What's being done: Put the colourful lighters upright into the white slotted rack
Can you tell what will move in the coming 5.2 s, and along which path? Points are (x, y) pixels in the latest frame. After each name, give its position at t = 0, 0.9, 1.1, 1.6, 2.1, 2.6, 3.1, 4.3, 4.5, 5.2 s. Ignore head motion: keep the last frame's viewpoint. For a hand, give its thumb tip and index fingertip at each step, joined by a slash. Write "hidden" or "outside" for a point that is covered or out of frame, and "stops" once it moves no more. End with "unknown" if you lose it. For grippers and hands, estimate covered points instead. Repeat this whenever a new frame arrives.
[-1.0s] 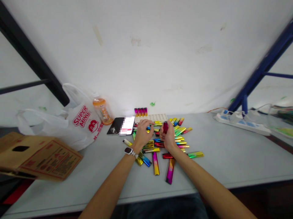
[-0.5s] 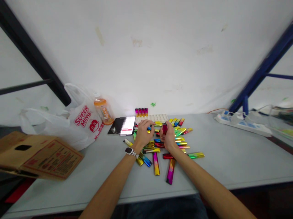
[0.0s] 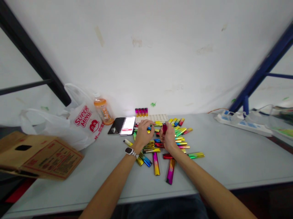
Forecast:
magenta and gold lighter: (164, 128) (153, 112) (148, 111) stops
left hand: (152, 126)/(156, 126) (153, 111)/(152, 109) (150, 108)/(151, 107) (151, 109)/(152, 109) (150, 108)/(151, 108) (149, 109)/(151, 109) (149, 109)/(151, 111) (143, 108)/(148, 106) (143, 110)/(147, 110) (155, 128)/(158, 128)
right hand: (166, 121)/(163, 132) (163, 122)/(163, 118) (164, 122)/(164, 120) (168, 120)/(168, 119) (171, 123)/(169, 123) (171, 135)/(168, 136) (164, 134)/(161, 135) (157, 130)/(158, 130) (158, 121)/(158, 122) (162, 123)/(163, 132)

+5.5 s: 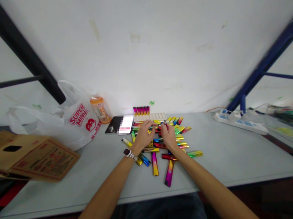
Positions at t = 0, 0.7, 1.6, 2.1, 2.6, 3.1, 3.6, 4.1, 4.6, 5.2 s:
magenta and gold lighter: (162, 128) (161, 129) (159, 129) (157, 117) (153, 109) stops
magenta and gold lighter: (169, 173) (169, 173) (169, 173) (169, 173) (169, 173) (169, 173) (169, 173) (169, 173) (164, 168) (163, 152)
left hand: (155, 127)/(158, 127) (155, 127)/(158, 127) (157, 127)/(159, 126) (157, 115)/(157, 114) (154, 108)/(155, 107) (153, 107)/(154, 109) (151, 108)/(153, 109) (149, 112)/(153, 111) (140, 117)/(143, 116) (145, 120)/(148, 119)
right hand: (162, 124)/(162, 130) (161, 122)/(162, 129) (159, 125)/(159, 131) (170, 116)/(167, 118) (173, 115)/(167, 119) (174, 114)/(166, 121) (173, 114)/(166, 122) (156, 138)/(156, 140) (146, 141)/(148, 138) (155, 134)/(152, 133)

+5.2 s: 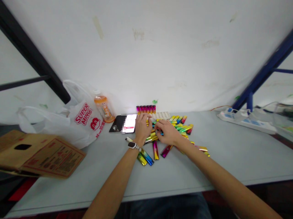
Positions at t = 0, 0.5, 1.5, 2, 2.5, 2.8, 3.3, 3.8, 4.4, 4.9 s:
magenta and gold lighter: (167, 151) (163, 142) (165, 128) (164, 129) (164, 131) (171, 128) (168, 129) (166, 128) (164, 128) (161, 105)
left hand: (149, 119)/(152, 119) (150, 120)/(153, 119) (149, 120)/(153, 120) (150, 121)/(153, 120) (148, 120)/(151, 120) (145, 118)/(149, 118) (128, 114)/(133, 115) (135, 113)/(141, 116) (168, 126)/(168, 125) (160, 103)/(162, 102)
right hand: (159, 133)/(156, 132) (161, 145)/(162, 144) (162, 123)/(165, 133) (161, 125)/(164, 134) (164, 123)/(162, 133) (173, 118)/(170, 130) (168, 123)/(168, 131) (164, 122)/(165, 131) (159, 127)/(158, 123) (162, 126)/(165, 122)

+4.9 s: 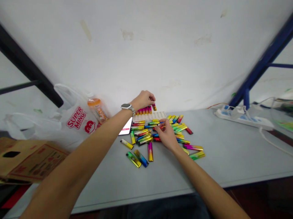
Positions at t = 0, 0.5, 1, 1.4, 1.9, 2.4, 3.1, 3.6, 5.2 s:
magenta and gold lighter: (150, 151) (150, 151) (150, 151) (150, 151) (150, 151) (154, 150) (155, 122) (155, 131) (156, 133)
left hand: (154, 103)/(155, 102) (154, 107)/(155, 107) (155, 106)/(156, 107) (155, 106)/(155, 108) (153, 108)/(155, 108) (133, 122)/(137, 121) (139, 128)/(142, 127) (143, 130)/(146, 129) (145, 131)/(148, 131)
right hand: (156, 127)/(159, 123) (152, 131)/(152, 130) (158, 126)/(159, 127) (159, 125)/(159, 127) (155, 135)/(158, 139) (148, 147)/(153, 147) (156, 114)/(158, 119) (151, 125)/(154, 134) (154, 128)/(155, 135)

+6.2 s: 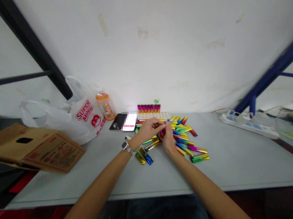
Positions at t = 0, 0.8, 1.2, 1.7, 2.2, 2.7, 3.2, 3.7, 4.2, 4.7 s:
magenta and gold lighter: (163, 131) (162, 107) stops
magenta and gold lighter: (198, 149) (198, 149) (198, 149) (198, 149) (198, 149) (198, 149) (195, 144) (193, 134) (179, 124) (170, 128)
left hand: (165, 126)/(165, 126) (164, 104)/(165, 103) (165, 105)/(165, 105) (165, 105)/(164, 108) (164, 106)/(165, 109) (167, 110)/(169, 109) (181, 124)/(182, 123) (176, 117)/(179, 119) (164, 118)/(166, 118) (152, 117)/(155, 116)
right hand: (168, 122)/(162, 126) (185, 120)/(179, 121) (191, 118)/(185, 121) (193, 119)/(187, 121) (192, 119)/(187, 123) (199, 142)/(194, 139) (195, 147)/(193, 143) (192, 130)/(193, 132) (182, 114)/(176, 123) (170, 120)/(169, 130)

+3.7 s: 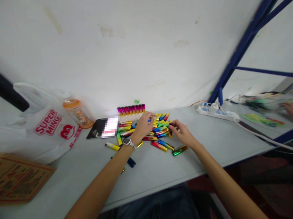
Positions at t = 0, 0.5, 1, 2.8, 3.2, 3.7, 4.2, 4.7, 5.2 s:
magenta and gold lighter: (171, 130) (153, 123) (145, 129) hidden (142, 123) (143, 111) stops
left hand: (154, 117)/(157, 117) (141, 119)/(144, 119) (127, 120)/(131, 119) (129, 125)/(133, 124) (127, 124)/(131, 124) (128, 125)/(132, 125) stops
right hand: (169, 126)/(170, 128) (156, 113)/(152, 122) (148, 120)/(147, 131) unknown

